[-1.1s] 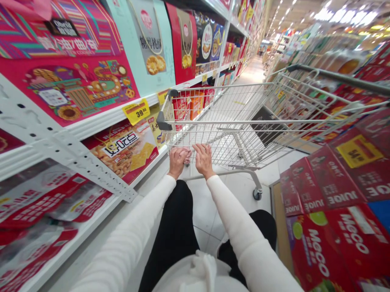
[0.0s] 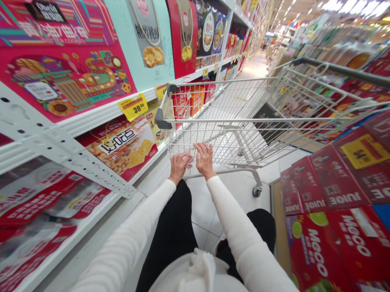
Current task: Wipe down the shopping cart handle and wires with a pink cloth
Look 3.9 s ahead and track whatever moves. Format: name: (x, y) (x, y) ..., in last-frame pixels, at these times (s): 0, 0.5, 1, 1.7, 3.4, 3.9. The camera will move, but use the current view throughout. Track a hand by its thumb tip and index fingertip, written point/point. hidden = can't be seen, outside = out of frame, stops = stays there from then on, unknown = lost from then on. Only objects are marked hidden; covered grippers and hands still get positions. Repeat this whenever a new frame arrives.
pink cloth: (185, 159) (182, 162) (174, 155) (170, 146) (183, 167) (184, 158)
left hand: (190, 160)/(191, 158) (185, 162)/(185, 160) (179, 156)/(178, 153) (174, 149)/(171, 146) (187, 168)/(184, 167) (191, 162)/(181, 158)
right hand: (198, 154)/(193, 145) (200, 156)/(194, 147) (200, 157)/(196, 148) (202, 158)/(197, 149) (205, 158)/(200, 149) (206, 158)/(200, 150)

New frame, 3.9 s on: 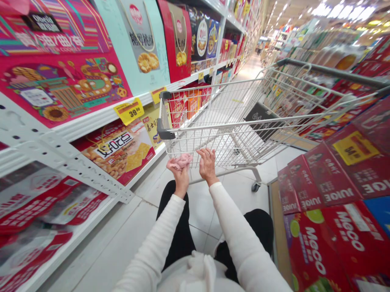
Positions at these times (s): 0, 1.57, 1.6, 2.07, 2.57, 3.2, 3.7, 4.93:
pink cloth: (180, 161) (162, 154) (162, 154) (164, 155) (153, 166) (159, 159) (163, 155) (161, 151)
left hand: (187, 164)/(177, 161) (165, 154)/(154, 154) (166, 154)/(155, 155) (167, 154)/(164, 155) (158, 167)/(157, 158) unknown

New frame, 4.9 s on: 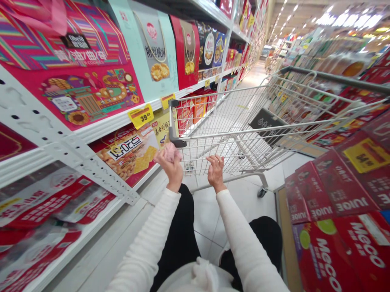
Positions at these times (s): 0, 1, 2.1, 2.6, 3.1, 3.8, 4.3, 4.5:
pink cloth: (169, 152) (186, 161) (203, 176) (199, 186) (201, 169) (215, 153) (203, 141) (213, 144)
metal wire shopping cart: (251, 130) (241, 126) (236, 124) stops
left hand: (178, 151)/(168, 148) (192, 161)/(193, 159) (207, 182)/(210, 182) (203, 187)/(203, 185) (206, 169)/(201, 163) (218, 155)/(223, 146) (206, 141)/(208, 138) (217, 146)/(218, 145)
right hand: (211, 167)/(206, 159) (217, 150)/(212, 138) (232, 148)/(229, 140) (235, 148)/(232, 141) (238, 152)/(234, 144) (244, 157)/(237, 142) (247, 155)/(239, 142) (250, 155)/(243, 143)

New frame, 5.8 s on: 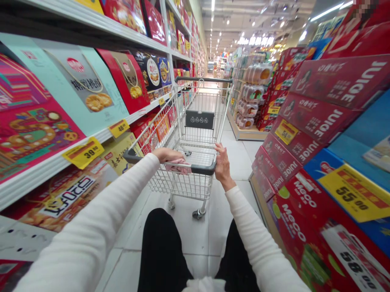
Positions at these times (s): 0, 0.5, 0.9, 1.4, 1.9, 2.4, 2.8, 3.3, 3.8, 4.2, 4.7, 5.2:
pink cloth: (178, 167) (191, 149) (189, 167) (198, 180) (202, 181) (202, 192) (208, 193) (199, 196) (190, 204) (200, 205) (198, 208) (197, 216)
left hand: (188, 170)/(184, 173) (197, 146)/(200, 142) (195, 174)/(195, 178) (202, 187)/(205, 184) (204, 188)/(209, 186) (205, 195)/(209, 194) (212, 194)/(217, 193) (203, 197)/(202, 194) (182, 195)/(185, 193) (194, 203)/(192, 195) (196, 209)/(205, 203) (197, 211)/(198, 201)
right hand: (219, 157)/(213, 150) (221, 157)/(215, 151) (221, 157)/(214, 150) (223, 156)/(216, 149) (227, 155)/(219, 149) (229, 155)/(222, 148) (227, 153)/(222, 148) (213, 156)/(210, 162) (198, 180)/(199, 180) (204, 199)/(207, 205) (202, 217)/(195, 216) (204, 234)/(197, 235)

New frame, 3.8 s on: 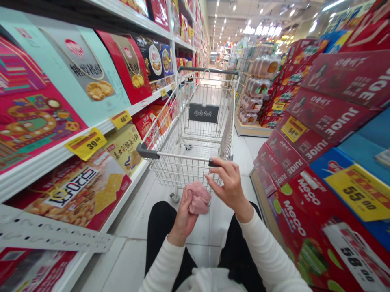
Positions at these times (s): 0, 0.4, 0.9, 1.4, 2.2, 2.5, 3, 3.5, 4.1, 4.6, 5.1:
pink cloth: (197, 198) (207, 200) (206, 202) (204, 210) (213, 210) (206, 208) (215, 158) (231, 153) (231, 153) (217, 145) (220, 150)
left hand: (190, 189)/(192, 187) (203, 198)/(199, 190) (204, 204)/(211, 198) (204, 205)/(203, 196) (208, 209)/(200, 205) (208, 208)/(200, 204) (223, 164)/(217, 151) (239, 160)/(226, 161) (230, 157)/(236, 154) (226, 152)/(217, 154) (217, 150)/(218, 146)
right hand: (208, 175)/(209, 175) (212, 194)/(214, 200) (211, 212)/(203, 211) (212, 228)/(206, 229) (217, 207)/(218, 204) (210, 214)/(213, 214) (234, 149)/(236, 144) (227, 138)/(226, 134) (232, 134)/(231, 130) (230, 131)/(223, 134) (226, 137)/(221, 148)

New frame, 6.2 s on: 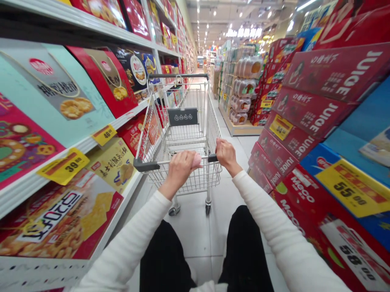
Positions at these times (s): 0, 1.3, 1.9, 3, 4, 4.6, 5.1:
pink cloth: (196, 161) (193, 160) (146, 165) (151, 176) (162, 181) (166, 180) (192, 176)
metal wire shopping cart: (182, 139) (185, 139) (184, 139) (176, 141) (173, 149) stops
left hand: (202, 164)/(195, 155) (192, 160)/(192, 156) (150, 163)/(147, 160) (163, 170)/(142, 172) (166, 183)/(155, 175) (177, 182)/(166, 174) (199, 180)/(197, 171)
right hand: (216, 142)/(212, 152) (216, 142)/(213, 154) (218, 142)/(213, 153) (219, 146)/(216, 159) (216, 153)/(210, 166) (215, 154)/(208, 167) (217, 153)/(206, 168)

